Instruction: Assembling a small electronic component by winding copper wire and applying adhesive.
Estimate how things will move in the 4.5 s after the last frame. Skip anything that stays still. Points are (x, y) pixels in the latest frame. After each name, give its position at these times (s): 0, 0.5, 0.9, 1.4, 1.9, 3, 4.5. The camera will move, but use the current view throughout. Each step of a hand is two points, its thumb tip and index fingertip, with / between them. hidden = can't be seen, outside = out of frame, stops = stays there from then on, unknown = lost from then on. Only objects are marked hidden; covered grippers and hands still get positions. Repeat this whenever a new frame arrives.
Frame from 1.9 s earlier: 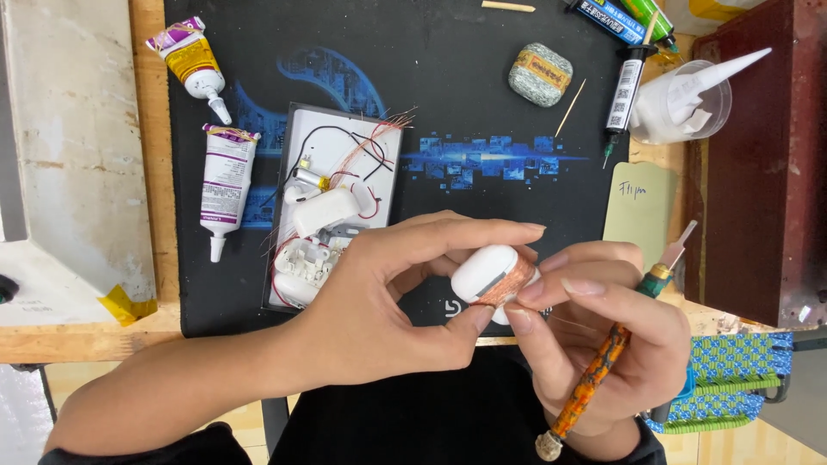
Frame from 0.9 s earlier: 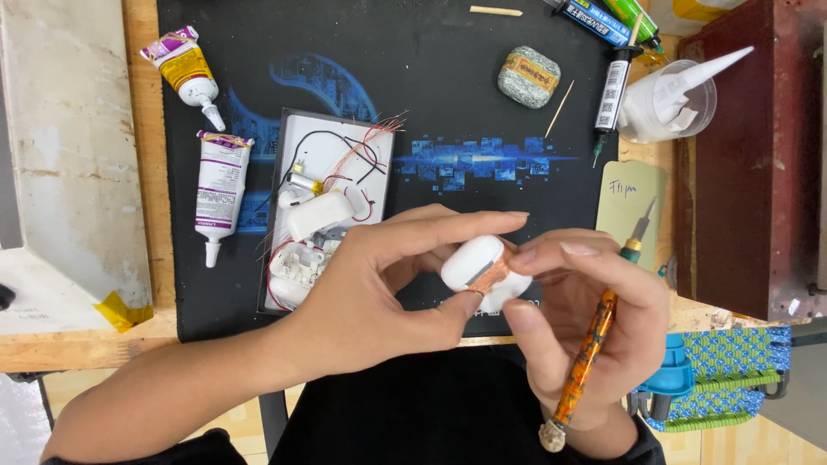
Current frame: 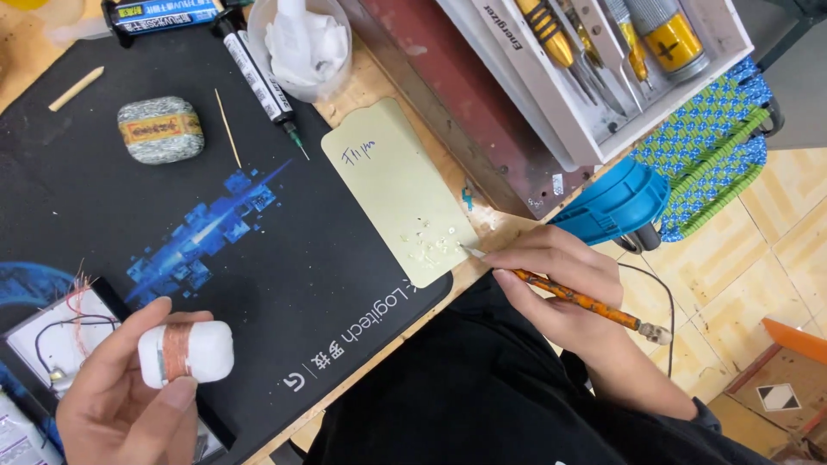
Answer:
white earbud case wrapped in copper wire: (186, 354) (194, 362) (188, 384) (141, 438) (140, 437) (149, 440) (173, 428)
orange-handled precision knife: (571, 296) (568, 294) (467, 383) outside outside (286, 412) (260, 430)
left hand: (192, 375)/(159, 302) (199, 389)/(168, 313) (200, 399)/(172, 334) (166, 455)/(120, 388) (164, 457)/(119, 389) (169, 456)/(132, 388) (174, 458)/(133, 396)
right hand: (496, 266)/(491, 258) (493, 264)/(492, 254) (440, 373)/(425, 352) (300, 457)/(267, 430) (284, 461)/(254, 435) (246, 420)/(257, 341) (223, 407)/(206, 382)

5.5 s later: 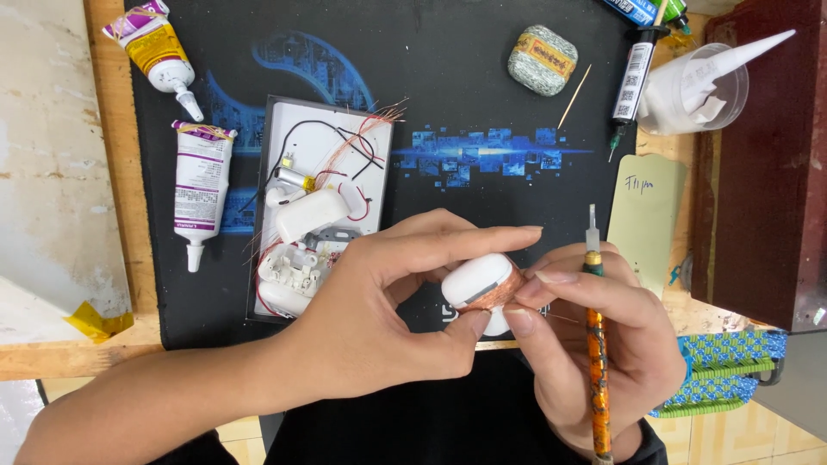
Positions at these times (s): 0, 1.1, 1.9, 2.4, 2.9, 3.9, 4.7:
white earbud case wrapped in copper wire: (486, 292) (473, 257) (454, 254) (504, 273) (496, 281) stops
orange-handled precision knife: (597, 349) (742, 443) (705, 394) (599, 414) (562, 403) (558, 395) (573, 396)
left hand: (486, 320)/(530, 232) (469, 277)/(496, 208) (451, 275)/(468, 206) (496, 290)/(537, 216) (489, 305)/(532, 213) (494, 305)/(537, 218) (496, 305)/(534, 224)
right hand: (517, 302)/(555, 279) (708, 377)/(701, 351) (664, 338)/(683, 325) (536, 382)/(558, 355) (503, 363)/(520, 341) (500, 362)/(518, 334) (511, 368)/(533, 341)

